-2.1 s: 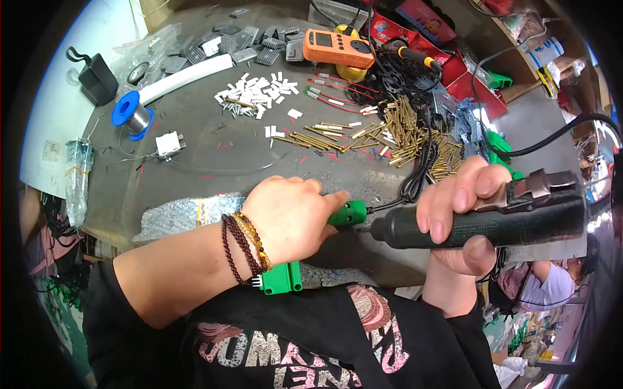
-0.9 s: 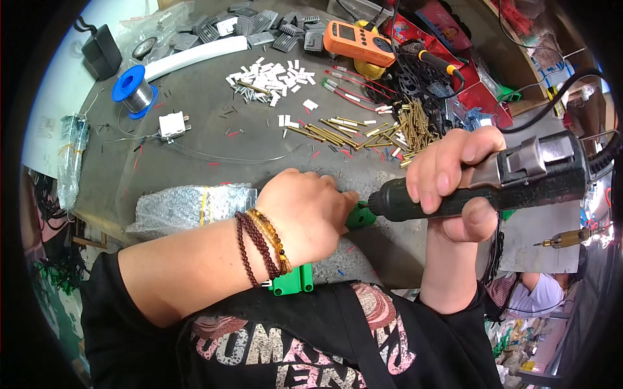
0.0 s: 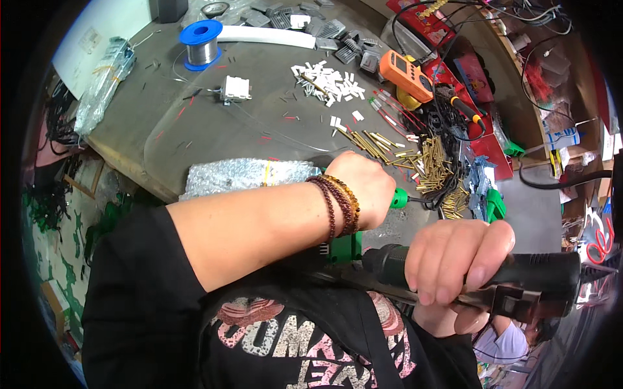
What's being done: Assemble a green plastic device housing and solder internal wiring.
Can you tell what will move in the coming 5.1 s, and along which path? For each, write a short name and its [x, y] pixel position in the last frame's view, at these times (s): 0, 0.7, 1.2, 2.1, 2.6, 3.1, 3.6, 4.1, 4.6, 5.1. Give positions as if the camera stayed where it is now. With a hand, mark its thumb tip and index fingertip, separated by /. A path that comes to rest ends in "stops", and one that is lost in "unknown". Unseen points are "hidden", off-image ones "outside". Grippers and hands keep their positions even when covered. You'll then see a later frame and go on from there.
dark electric screwdriver: [472, 275] [444, 292] [452, 293] [467, 150] [468, 176] [500, 247] [470, 214] stops
green corded tool with bubble-wrapped plate: [346, 236] [352, 238] [353, 240] [342, 223] [353, 222] [389, 218] [389, 218] [389, 218] [370, 225] [366, 229]
left hand: [375, 208]/[370, 197] [375, 205]/[372, 202] [375, 206]/[372, 203] [347, 223]/[335, 190] [312, 233]/[344, 199] [339, 180]/[343, 164] [353, 139]/[372, 122] [369, 204]/[390, 192] [374, 213]/[379, 210] [367, 198]/[374, 198]
right hand: [463, 337]/[480, 270] [400, 358]/[411, 307] [436, 371]/[434, 329] [482, 244]/[452, 141] [474, 197]/[462, 161] [514, 231]/[508, 218] [404, 171]/[408, 162] [398, 169]/[405, 161] [430, 188]/[432, 179] [370, 242]/[370, 230]

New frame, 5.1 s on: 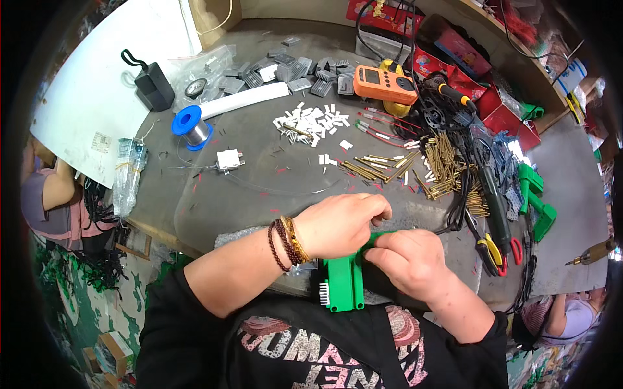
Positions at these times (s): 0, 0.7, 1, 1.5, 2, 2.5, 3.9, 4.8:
dark electric screwdriver: [494, 204] [494, 204] [494, 204] [490, 191] [522, 243] [453, 247] [468, 245] [452, 228]
green corded tool with bubble-wrapped plate: [343, 261] [345, 262] [347, 263] [348, 268] [351, 265] [344, 245] [345, 239] [346, 233]
left hand: [370, 223]/[378, 220] [363, 222]/[373, 222] [363, 222]/[373, 222] [366, 264]/[381, 251] [361, 274]/[364, 255] [305, 275]/[334, 226] [313, 268]/[334, 211] [315, 268]/[343, 206]
right hand: [380, 265]/[374, 254] [379, 279]/[369, 270] [373, 277]/[363, 265] [493, 214]/[507, 198] [561, 240]/[549, 205] [488, 241]/[482, 222] [505, 250]/[503, 223] [486, 225]/[477, 200]

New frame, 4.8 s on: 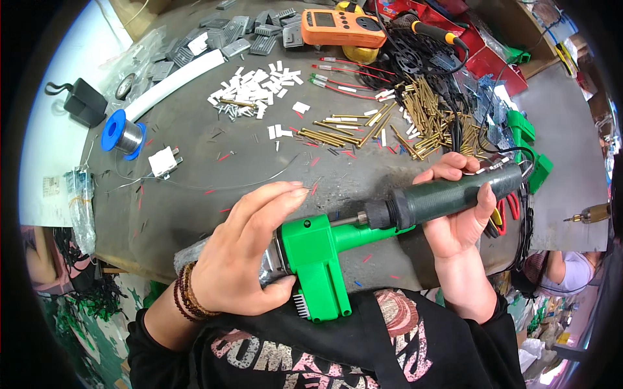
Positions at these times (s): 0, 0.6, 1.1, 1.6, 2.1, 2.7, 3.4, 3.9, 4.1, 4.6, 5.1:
dark electric screwdriver: [448, 196] [526, 168] hidden hidden hidden hidden [516, 167] stops
green corded tool with bubble-wrapped plate: [310, 245] [310, 242] [224, 285] [136, 325] [149, 331] hidden hidden hidden hidden hidden hidden
bubble-wrapped heating plate with white leads: [80, 208] [80, 208] [80, 208] [80, 208] [80, 208] [79, 208] [252, 266] [244, 261] [253, 258] [249, 258] [241, 254]
black plastic ring: hidden hidden hidden hidden hidden hidden [429, 68] [395, 194] [356, 251] [320, 271] [321, 262]
left hand: [287, 272]/[302, 197] [268, 274]/[265, 219] [185, 315]/[152, 283] [97, 322]/[96, 326] [145, 350]/[140, 353] [91, 237]/[78, 232] [269, 292]/[269, 257] [335, 266]/[328, 259] [346, 259]/[340, 256] [322, 273]/[344, 239] [306, 251]/[323, 234]
right hand: [492, 196]/[478, 162] [523, 162]/[542, 149] [492, 148]/[491, 143] [237, 360]/[185, 330] [287, 289]/[258, 274] [343, 284]/[327, 267] [418, 75]/[418, 67] [407, 212]/[408, 207] [373, 275]/[376, 263] [381, 261]/[383, 254] [529, 171]/[546, 167]

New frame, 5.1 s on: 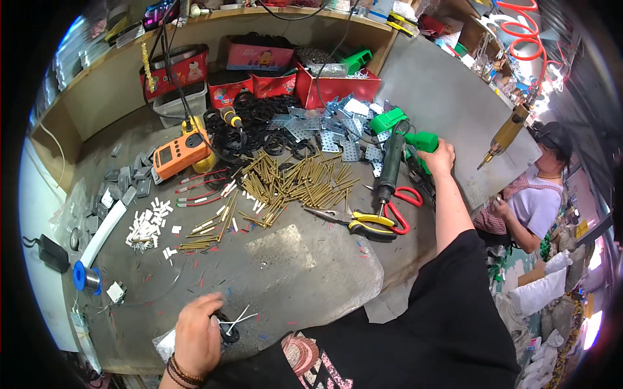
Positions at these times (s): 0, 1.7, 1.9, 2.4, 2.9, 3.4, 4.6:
bubble-wrapped heating plate with white leads: [180, 338] [194, 343] [194, 343] [194, 343] [194, 343] [194, 343] [185, 340]
green plastic housing half: [424, 144] [170, 383] [181, 375] [168, 331] [178, 319] [152, 324] [236, 304]
left hand: [216, 325]/[221, 310] outside/[187, 378] [158, 383]/[163, 358] [138, 334]/[143, 313] [168, 319]/[166, 295] [161, 324]/[154, 291] [248, 344]/[222, 309]
right hand: [422, 153]/[437, 138] [302, 184]/[297, 176] [303, 179]/[297, 174] [307, 179]/[304, 174] [237, 318]/[213, 310] [212, 332]/[179, 329] [287, 296]/[257, 292]

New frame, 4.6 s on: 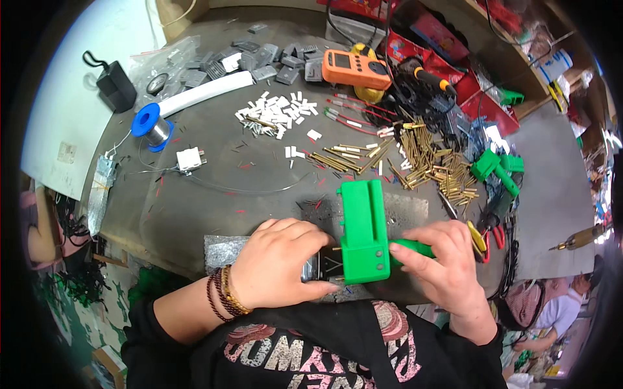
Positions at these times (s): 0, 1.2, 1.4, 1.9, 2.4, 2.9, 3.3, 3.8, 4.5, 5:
dark electric screwdriver: [499, 201] [499, 204] [548, 216] [465, 270] [456, 274] [452, 274] [444, 274] [453, 279] [456, 250] [454, 252]
bubble-wrapped heating plate with white leads: [258, 258] [266, 258] [266, 258] [266, 258] [266, 258] [266, 258] [266, 258] [266, 258] [278, 260] [277, 260]
green plastic housing half: [368, 248] [332, 257] [333, 259] [341, 255] [336, 259] [336, 259] [333, 262] [329, 262] [320, 257] [323, 256]
left hand: [324, 291]/[322, 243] [350, 290]/[347, 250] [347, 292]/[347, 254] [351, 280]/[356, 248] [347, 282]/[355, 248] [346, 281]/[353, 250] [338, 276]/[354, 250] [334, 276]/[353, 239] [309, 258]/[312, 189] [312, 257]/[312, 189]
right hand: [411, 263]/[396, 246] [498, 200]/[510, 200] [537, 220]/[543, 206] [493, 271]/[495, 247] [480, 279]/[481, 249] [480, 278]/[478, 250] [470, 284]/[471, 252] [485, 303]/[487, 259] [486, 261]/[487, 225] [489, 258]/[488, 225]

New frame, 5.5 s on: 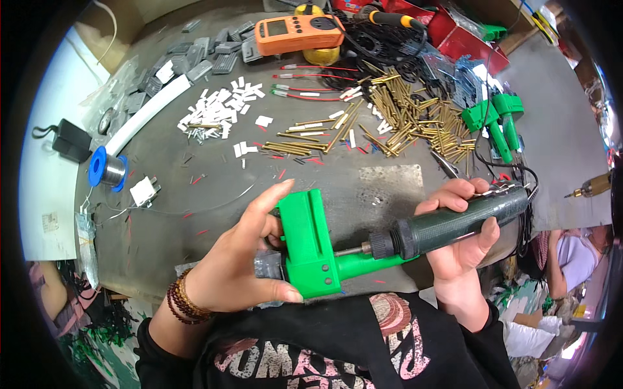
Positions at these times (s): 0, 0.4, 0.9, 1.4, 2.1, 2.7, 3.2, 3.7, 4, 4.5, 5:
dark electric screwdriver: [451, 222] [522, 224] [495, 136] [502, 168] stops
bubble-wrapped heating plate with white leads: [253, 270] [212, 270] [243, 253] [243, 253] [232, 256] [224, 258] [208, 256] stops
green plastic housing half: [313, 255] [331, 238] [324, 228] [324, 228] [324, 228] [320, 220] [306, 262] [300, 264] [304, 260] [285, 283] [285, 283]
white sticker sheet with green dots: [146, 113] [146, 113] [144, 114] [181, 54] [253, 253] [144, 142] stops
red wire with indicator lamp: hidden hidden [304, 76] [304, 76] [304, 76] [304, 76] [304, 76] [296, 76] [302, 74] [311, 264] hidden
left hand: [304, 307]/[281, 181] [288, 277]/[321, 253] [124, 168]/[114, 149] [155, 94]/[153, 95] [306, 201]/[321, 161] [298, 271]/[288, 209] [280, 287]/[279, 263] [293, 285]/[287, 265] [289, 288]/[291, 271] [284, 227]/[274, 220] [287, 224]/[272, 223]
right hand: [498, 231]/[487, 184] [562, 233]/[551, 199] [496, 159]/[509, 145] [452, 184]/[462, 161] [339, 260]/[336, 253] [354, 290]/[352, 286] [369, 212]/[362, 177] [289, 80]/[297, 76] [303, 79]/[310, 70] [348, 262]/[329, 249] [345, 261]/[337, 254]

